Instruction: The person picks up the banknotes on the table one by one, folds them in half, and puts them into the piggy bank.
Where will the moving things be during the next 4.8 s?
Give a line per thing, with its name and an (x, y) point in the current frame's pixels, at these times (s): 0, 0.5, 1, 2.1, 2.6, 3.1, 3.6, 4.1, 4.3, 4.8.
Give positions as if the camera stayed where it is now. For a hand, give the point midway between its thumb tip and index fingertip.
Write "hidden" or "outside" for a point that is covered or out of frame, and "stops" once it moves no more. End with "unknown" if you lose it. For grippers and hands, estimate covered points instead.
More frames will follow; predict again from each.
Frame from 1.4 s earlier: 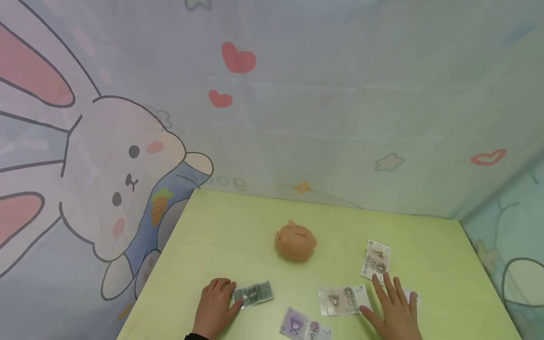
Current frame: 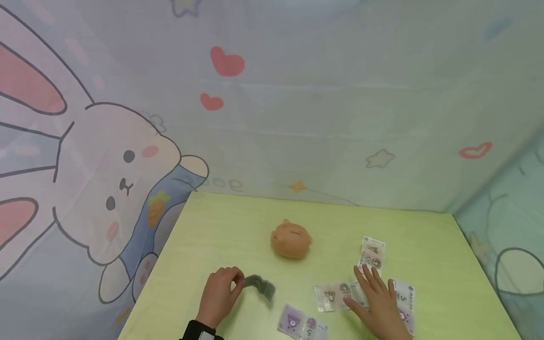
dark green banknote: (259, 284) (277, 261) (295, 262) (300, 258) (303, 258) (303, 258) (301, 252) (298, 252) (299, 251) (302, 251)
left hand: (255, 273) (268, 256) (284, 255) (288, 248) (290, 251) (291, 258) (296, 256) (303, 254) (304, 254) (309, 257)
right hand: (350, 273) (330, 263) (319, 254) (325, 252) (331, 252) (328, 252) (319, 252) stops

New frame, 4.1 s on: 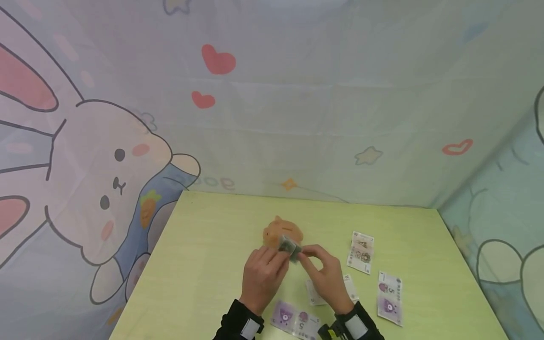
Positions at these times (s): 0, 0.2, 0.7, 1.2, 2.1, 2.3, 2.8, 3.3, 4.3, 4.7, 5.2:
dark green banknote: (289, 246) (290, 246) (293, 245) (296, 249) (293, 257) (293, 256) (293, 256) (295, 255) (299, 255) (300, 252) (296, 249)

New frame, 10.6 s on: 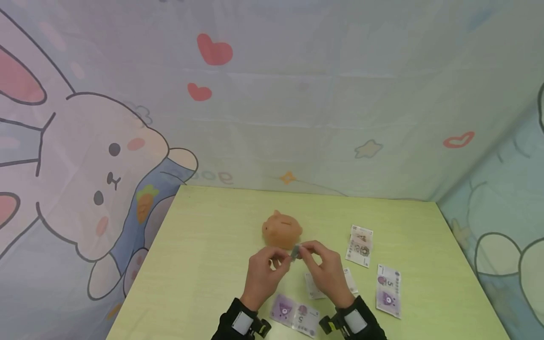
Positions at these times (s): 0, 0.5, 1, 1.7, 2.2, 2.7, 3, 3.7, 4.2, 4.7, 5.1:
dark green banknote: (296, 252) (294, 254) (294, 254) (293, 229) (288, 217) (287, 218) (286, 217) (285, 219) (287, 216) (285, 221) hidden
right hand: (305, 242) (304, 245) (303, 245) (302, 223) (297, 210) (295, 211) (294, 212) (292, 214) (293, 209) (292, 217) (291, 219)

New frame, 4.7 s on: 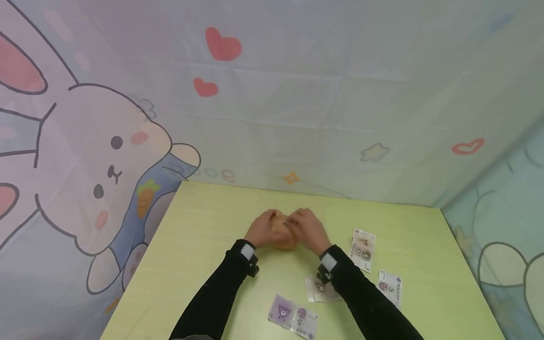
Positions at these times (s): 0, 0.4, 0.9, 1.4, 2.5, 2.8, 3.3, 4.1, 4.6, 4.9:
purple banknote: (293, 317) (293, 317) (293, 317) (293, 317) (293, 317) (294, 319) (294, 327) (297, 280) (298, 270) (299, 268)
left hand: (291, 220) (291, 219) (291, 219) (291, 217) (284, 287) (284, 291) (281, 294) (282, 260) (279, 254) (278, 254)
right hand: (293, 218) (293, 221) (295, 223) (311, 230) (334, 266) (332, 273) (329, 276) (325, 261) (324, 262) (326, 256)

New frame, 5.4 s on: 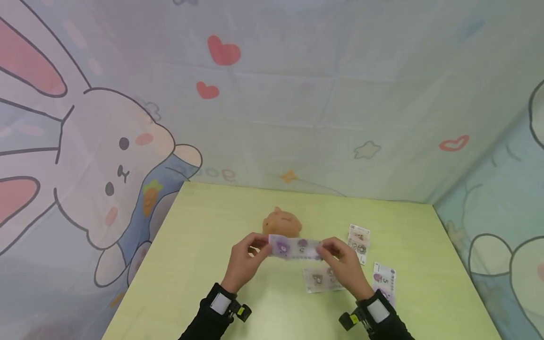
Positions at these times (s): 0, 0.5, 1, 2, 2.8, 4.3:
purple banknote: (294, 248) (296, 246) (297, 246) (299, 238) (300, 240) (298, 249)
left hand: (278, 238) (278, 241) (282, 245) (299, 243) (304, 243) (303, 231)
right hand: (322, 243) (322, 242) (321, 240) (311, 237) stops

